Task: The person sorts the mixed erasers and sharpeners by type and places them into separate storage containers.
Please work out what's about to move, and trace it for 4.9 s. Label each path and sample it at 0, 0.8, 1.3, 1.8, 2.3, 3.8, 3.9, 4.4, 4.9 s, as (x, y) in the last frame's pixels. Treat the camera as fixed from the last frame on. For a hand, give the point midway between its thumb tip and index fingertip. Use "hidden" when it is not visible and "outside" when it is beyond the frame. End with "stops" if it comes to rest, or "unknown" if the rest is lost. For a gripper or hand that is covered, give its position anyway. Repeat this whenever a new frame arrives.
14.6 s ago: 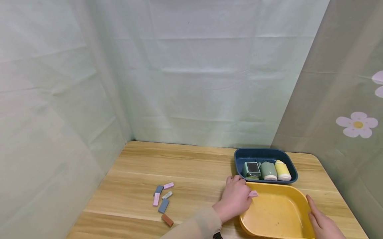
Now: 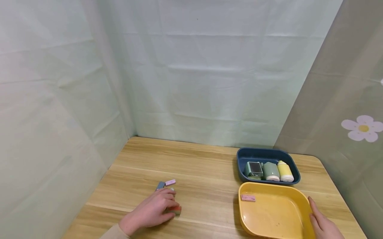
orange and green eraser: (175, 210) (185, 207) (196, 204) (206, 202) (216, 201) (250, 201) (250, 202) (253, 203) hidden
left hand: (170, 213) (181, 210) (192, 208) (202, 206) (213, 204) (245, 204) stops

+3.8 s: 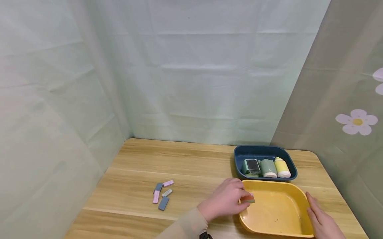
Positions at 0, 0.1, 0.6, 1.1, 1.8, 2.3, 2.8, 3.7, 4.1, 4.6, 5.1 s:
left hand: (244, 202) (244, 202) (243, 203) (241, 201) (242, 200) (243, 200) (245, 198) (241, 194) (238, 192) (237, 190) (236, 187)

